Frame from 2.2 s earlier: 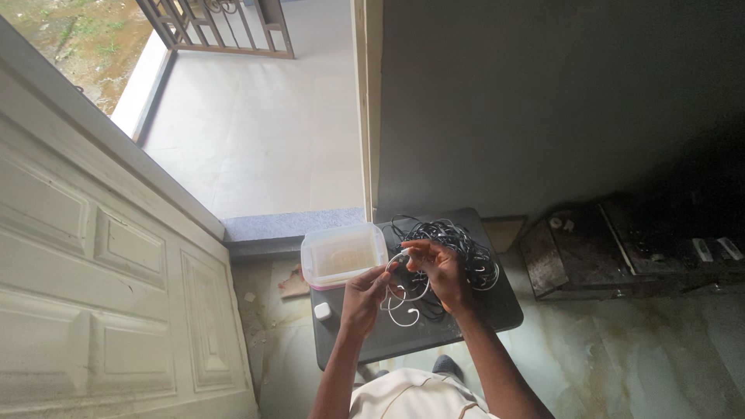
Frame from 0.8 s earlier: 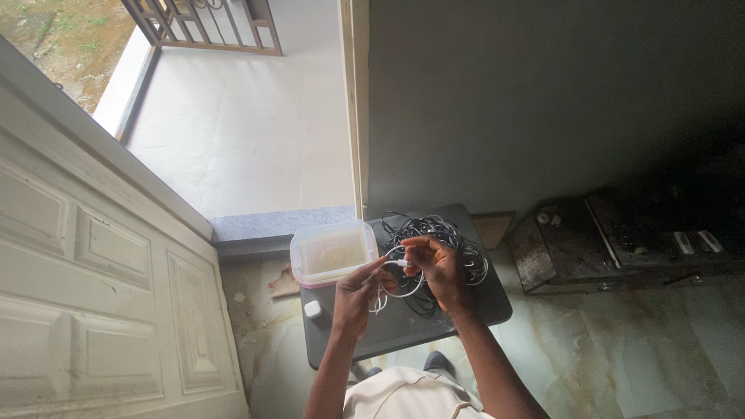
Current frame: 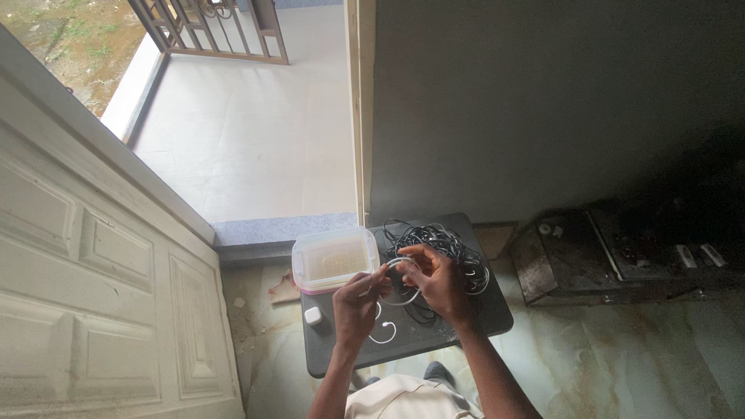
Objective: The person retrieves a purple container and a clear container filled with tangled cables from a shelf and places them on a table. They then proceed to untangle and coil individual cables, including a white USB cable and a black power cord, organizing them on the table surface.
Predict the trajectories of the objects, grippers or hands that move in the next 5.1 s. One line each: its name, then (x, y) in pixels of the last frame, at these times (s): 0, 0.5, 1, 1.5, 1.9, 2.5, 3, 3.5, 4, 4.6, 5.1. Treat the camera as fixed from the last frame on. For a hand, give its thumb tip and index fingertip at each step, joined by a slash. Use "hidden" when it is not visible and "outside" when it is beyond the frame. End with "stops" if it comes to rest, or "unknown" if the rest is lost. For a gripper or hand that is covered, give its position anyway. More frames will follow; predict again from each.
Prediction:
white USB cable: (396, 287) (395, 285) (386, 275) (389, 269) (406, 262) (431, 256) (438, 251) (446, 243) (455, 259) (448, 275) (452, 257)
left hand: (382, 283)/(387, 266) (383, 279)/(387, 267) (367, 272)/(370, 259) (375, 278)/(376, 266) (391, 266)/(390, 255) (421, 260)/(417, 249) (399, 261)/(397, 252) (380, 256)/(377, 250) (402, 250)/(403, 240) (422, 255)/(424, 248) (426, 261)/(433, 256)
right hand: (401, 267)/(398, 256) (397, 264)/(394, 250) (406, 298)/(399, 312) (409, 277)/(403, 268) (428, 277)/(425, 266) (450, 260)/(445, 252) (493, 241)/(475, 231) (546, 227)/(530, 217) (513, 225)/(509, 217) (454, 270)/(449, 250) (460, 256)/(451, 247)

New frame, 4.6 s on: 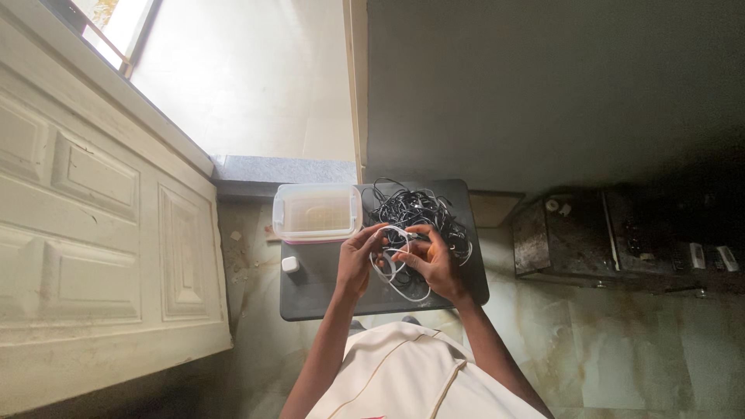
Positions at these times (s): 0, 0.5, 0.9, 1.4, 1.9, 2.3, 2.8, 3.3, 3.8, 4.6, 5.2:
white USB cable: (402, 258) (409, 241) (408, 245) (408, 225) (413, 231) (408, 231) (405, 238) (398, 242) stops
left hand: (379, 234)/(385, 226) (380, 241)/(391, 236) (388, 243)/(397, 242) (366, 237)/(373, 236) (348, 231)/(357, 231) (342, 229)/(350, 229) (343, 228)/(350, 228) (338, 228)/(347, 226) (358, 232)/(367, 231) (376, 248)/(386, 243) (372, 243)/(382, 245)
right hand: (405, 255)/(407, 233) (417, 241)/(410, 230) (409, 245)/(409, 239) (456, 230)/(453, 230) (504, 228)/(489, 225) (501, 232)/(494, 217) (498, 252)/(500, 241) (486, 252)/(480, 251) (440, 233)/(433, 231) (410, 238)/(417, 217) (404, 239)/(394, 228)

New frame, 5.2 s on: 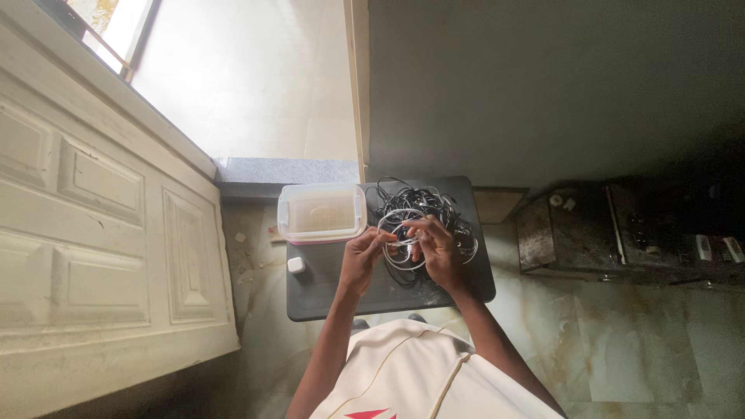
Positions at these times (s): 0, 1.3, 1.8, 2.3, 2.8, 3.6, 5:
white USB cable: (404, 239) (355, 242) (354, 230) (346, 238) (341, 240) (352, 253) (354, 262)
left hand: (382, 237)/(392, 239) (342, 236)/(344, 234) (317, 237)/(320, 232) (312, 230)/(315, 224) (309, 234)/(309, 227) (339, 238)/(345, 230) (347, 247)/(351, 233)
right hand: (415, 232)/(405, 221) (371, 240)/(370, 236) (415, 230)/(404, 233) (406, 255)/(400, 252) (409, 249)/(405, 243) (358, 253)/(353, 243) (362, 254)/(363, 246)

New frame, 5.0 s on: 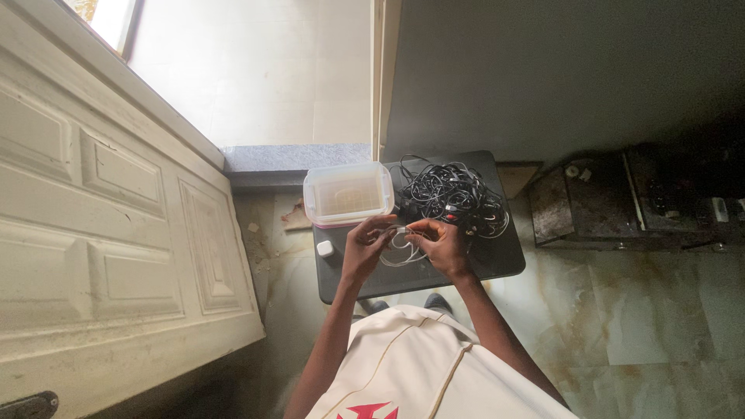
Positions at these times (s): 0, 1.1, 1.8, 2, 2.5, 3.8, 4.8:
white USB cable: (399, 246) (401, 234) (406, 233) (404, 243) (405, 244) (413, 231) (407, 225)
left hand: (393, 231)/(394, 216) (385, 228)/(397, 226) (379, 227)/(395, 227) (390, 231)/(404, 233) (384, 230)/(401, 232) (416, 263)/(420, 233) (398, 239)/(406, 234)
right hand: (406, 237)/(406, 229) (412, 237)/(411, 230) (436, 226)/(433, 219) (422, 233)/(421, 226) (423, 236)/(420, 229) (428, 231)/(424, 225) (435, 223)/(433, 207)

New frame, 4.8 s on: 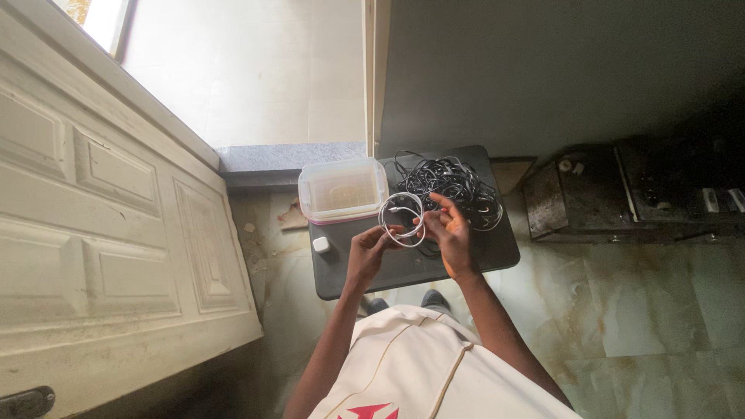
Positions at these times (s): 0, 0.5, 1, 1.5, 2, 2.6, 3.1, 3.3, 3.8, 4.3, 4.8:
white USB cable: (402, 219) (409, 221) (412, 213) (437, 212) (459, 212) (456, 218) (451, 236) (435, 250) (375, 260) (342, 276) (337, 279)
left hand: (393, 233)/(401, 229) (402, 243)/(406, 230) (393, 229)/(396, 228) (422, 215)/(423, 206) (439, 217)/(446, 207) (447, 221)/(453, 213) (435, 237)/(442, 232) (425, 248)/(430, 243) (364, 271)/(362, 263) (331, 282)/(332, 275) (329, 288)/(324, 283)
right hand: (429, 216)/(427, 201) (420, 225)/(417, 212) (452, 210)/(451, 206) (461, 209)/(453, 207) (474, 215)/(469, 213) (467, 222)/(466, 209) (464, 224)/(466, 221) (448, 238)/(446, 230) (390, 255)/(386, 251) (354, 271)/(352, 269) (347, 282)/(348, 276)

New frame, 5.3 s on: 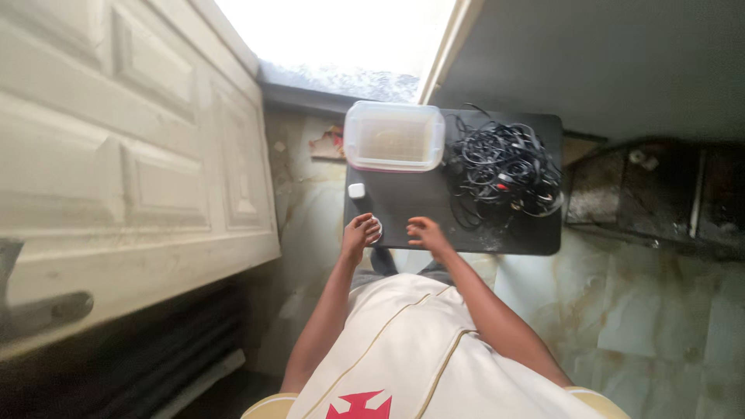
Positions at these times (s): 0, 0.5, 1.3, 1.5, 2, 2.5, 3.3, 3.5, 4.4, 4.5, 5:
tangled pile of black cables: (503, 169) (503, 169) (496, 162) (489, 163) (489, 159) (496, 151) (506, 150) (512, 149) (519, 155) (517, 155) (547, 156)
left hand: (370, 220)/(370, 214) (431, 214)/(428, 205) (495, 172)/(447, 165) (489, 178)/(446, 167) (482, 177)/(455, 155) (493, 170)/(463, 149) (499, 180)/(475, 167) (490, 195)/(476, 182) (485, 196)/(485, 189) stops
right hand: (409, 227)/(408, 220) (536, 229)/(537, 222) (554, 185)/(526, 190) (542, 181)/(527, 190) (529, 186)/(524, 187) (537, 178)/(537, 178) (550, 192)/(554, 186) (558, 196)/(558, 191) (532, 156)/(535, 152) (529, 160)/(531, 158) (557, 164)/(556, 161)

